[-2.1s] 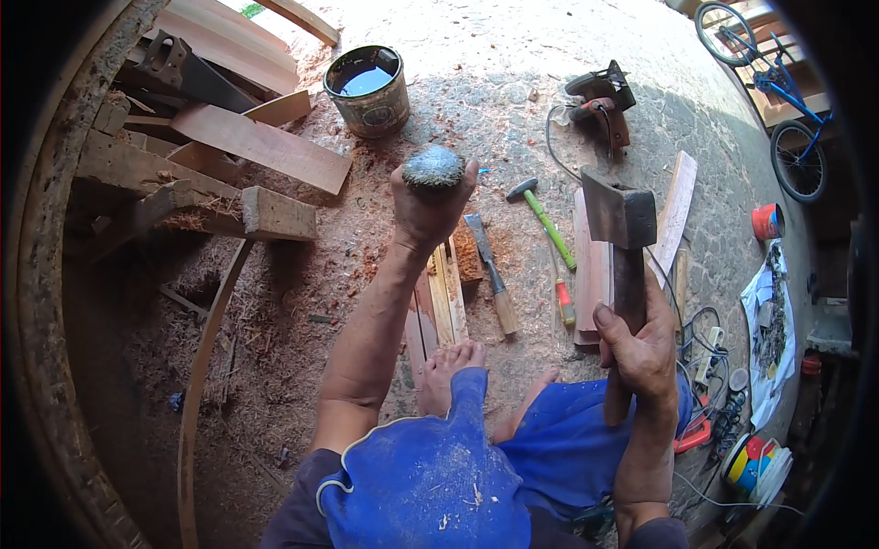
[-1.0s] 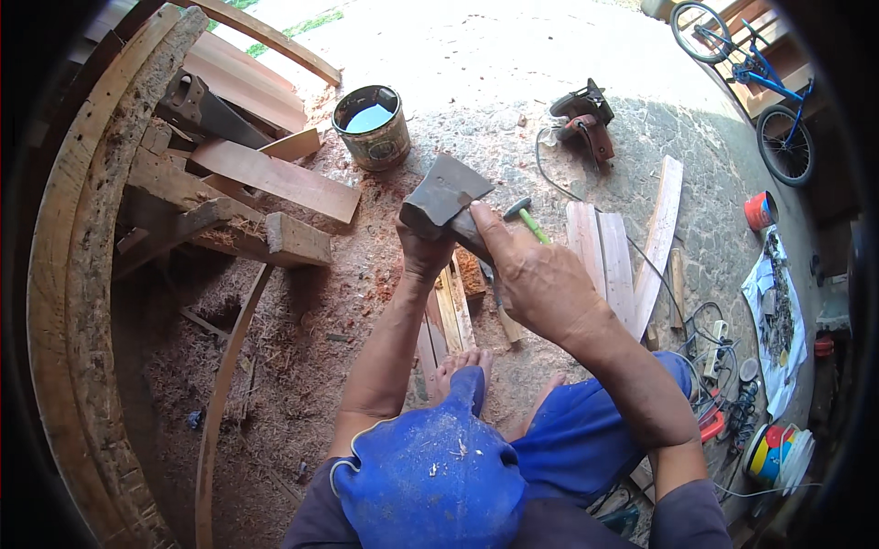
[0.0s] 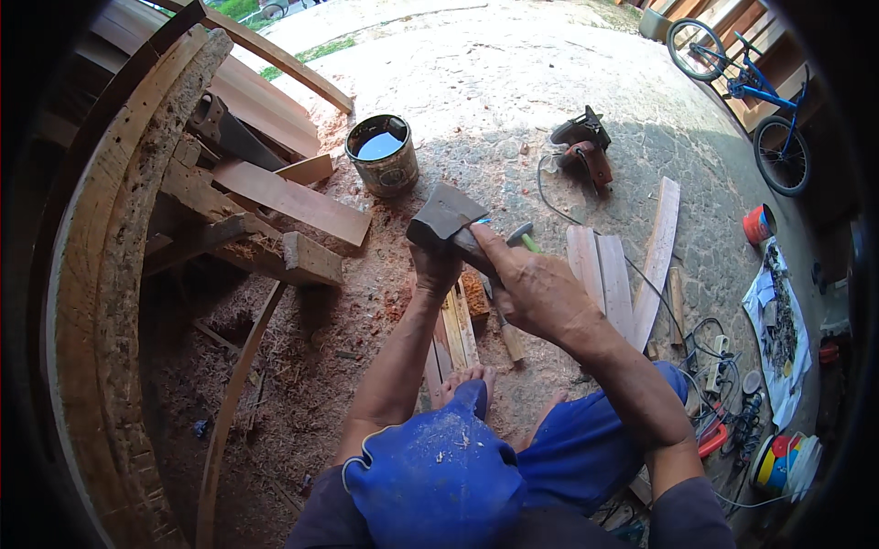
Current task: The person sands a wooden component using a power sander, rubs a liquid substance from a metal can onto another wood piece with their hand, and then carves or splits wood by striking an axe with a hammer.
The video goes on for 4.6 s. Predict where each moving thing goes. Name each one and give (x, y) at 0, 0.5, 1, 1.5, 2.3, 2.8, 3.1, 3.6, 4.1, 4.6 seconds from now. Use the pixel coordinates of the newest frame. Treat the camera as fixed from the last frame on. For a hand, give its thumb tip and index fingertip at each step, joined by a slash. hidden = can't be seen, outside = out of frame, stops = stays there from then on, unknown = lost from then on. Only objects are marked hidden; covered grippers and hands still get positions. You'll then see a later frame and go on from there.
hatchet with wooden handle: (463, 237) (472, 252) (443, 156) (455, 124) (475, 251) (559, 75) (467, 267) (477, 277) (479, 149) (670, 22)
chisel with mushroomed handle end: (424, 229) (424, 227) (424, 224) (437, 235) stops
left hand: (466, 223)/(456, 214) (478, 235)/(462, 220) (457, 218)/(446, 213) (463, 217)/(456, 217) (476, 242)/(455, 226) (468, 230)/(459, 234) (477, 247)/(468, 235) (482, 258)/(470, 242) (472, 227)/(463, 230) (464, 226)/(457, 232)
right hand: (502, 277)/(488, 225) (512, 284)/(498, 238) (514, 235)/(490, 156) (512, 224)/(497, 126) (503, 276)/(489, 222) (522, 207)/(521, 119) (516, 305)/(499, 246) (518, 312)/(500, 263) (513, 215)/(520, 154) (537, 114)/(553, 45)

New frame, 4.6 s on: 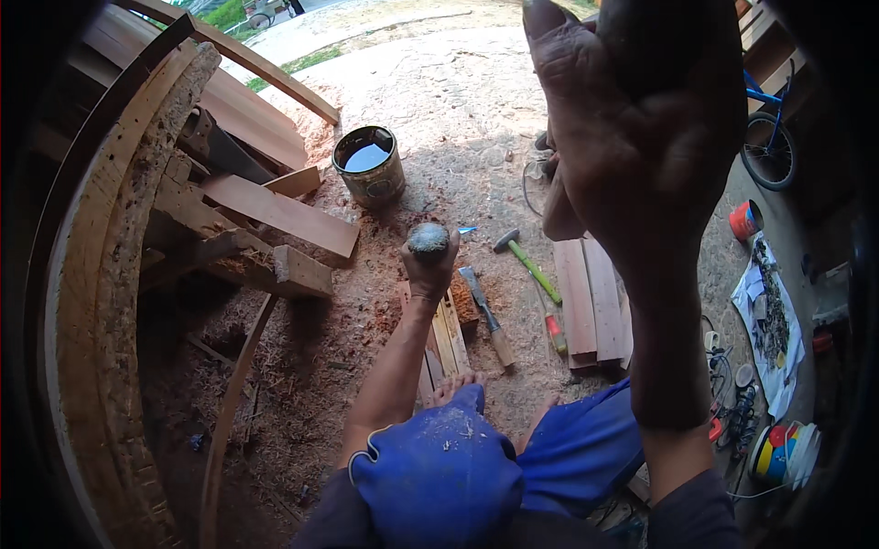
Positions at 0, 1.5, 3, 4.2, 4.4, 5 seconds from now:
hatchet with wooden handle: (652, 34) (553, 267) (581, 288) (679, 171) (473, 276) (530, 333)
chisel with mushroomed handle end: (429, 244) (430, 238) (406, 245) (445, 270) (445, 272) (441, 279)
left hand: (454, 232)/(446, 238) (437, 188)/(436, 198) (435, 229)/(434, 239) (475, 267)/(465, 266) (466, 266)/(458, 257) (477, 271)/(462, 274)
right hand: (524, 126)/(539, 59) (535, 306)/(545, 256) (558, 324)/(570, 279) (541, 258)/(528, 201) (504, 325)/(494, 282) (513, 355)/(520, 335)

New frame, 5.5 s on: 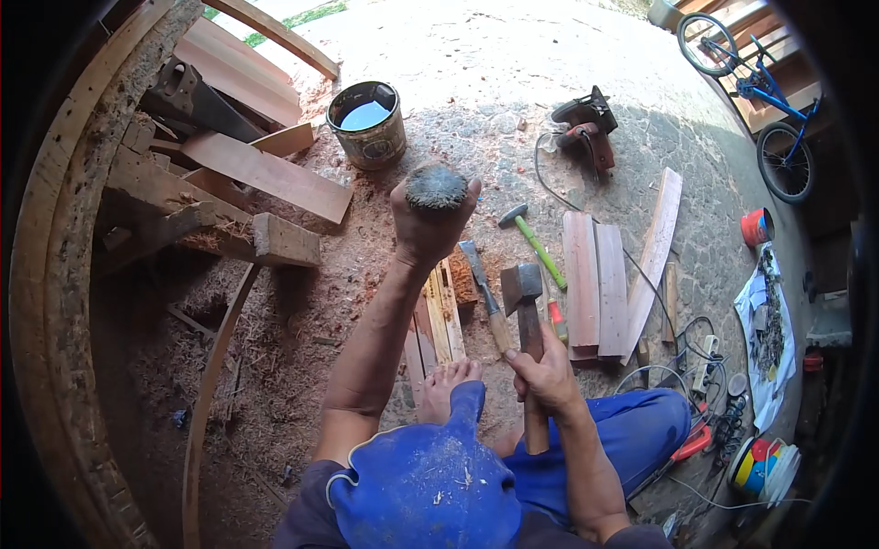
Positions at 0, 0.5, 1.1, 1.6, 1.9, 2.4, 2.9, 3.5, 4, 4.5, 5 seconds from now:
hatchet with wooden handle: (529, 332) (532, 332) (533, 330) (529, 318) (518, 252) (456, 234) (460, 176) (465, 60) (478, 132) (468, 231) (473, 277)
chisel with mushroomed handle end: (437, 192) (429, 205) (426, 205) (426, 208) (430, 212) (429, 214) (428, 217) (421, 213) (427, 209) hidden hidden
left hand: (476, 183)/(458, 190) (466, 196)/(453, 196) (463, 194)/(451, 202) (465, 202)/(451, 209) (468, 210)/(457, 206) (459, 212)/(452, 200) (468, 212)/(452, 198) (454, 204)/(443, 200) (454, 196)/(447, 196) (462, 212)/(454, 203) (474, 245)/(461, 226)
right hand: (509, 355)/(517, 327) (513, 350)/(518, 326) (514, 348)/(520, 325) (510, 341)/(521, 308) (520, 303)/(537, 234) (503, 279)/(485, 217) (514, 259)/(497, 166) (517, 216)/(517, 98) (531, 231)/(538, 120) (512, 289)/(504, 215) (513, 321)/(503, 262)

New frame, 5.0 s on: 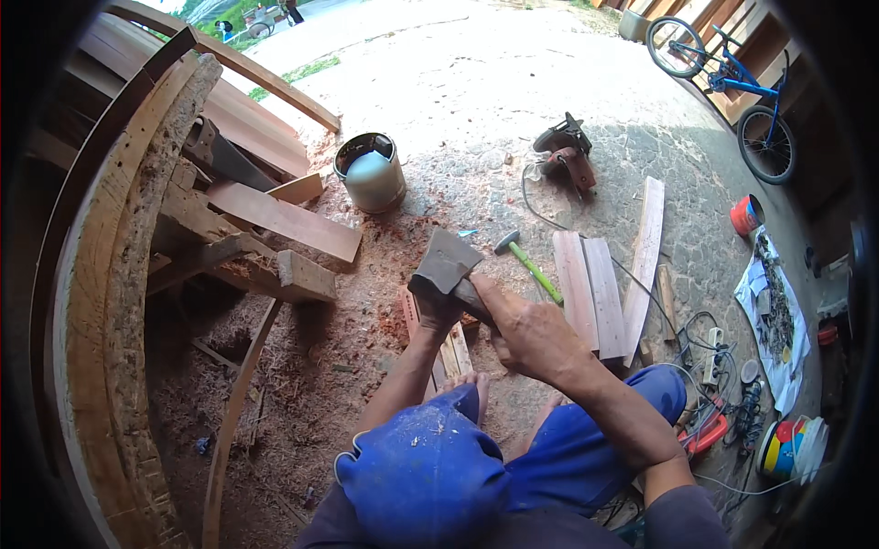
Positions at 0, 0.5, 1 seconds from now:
hatchet with wooden handle: (460, 285) (454, 267) (516, 97)
left hand: (464, 266)/(451, 252) (456, 255)/(443, 246) (458, 243)/(452, 245)
right hand: (498, 320)/(482, 270) (501, 298)/(480, 256) (488, 205)/(492, 126)

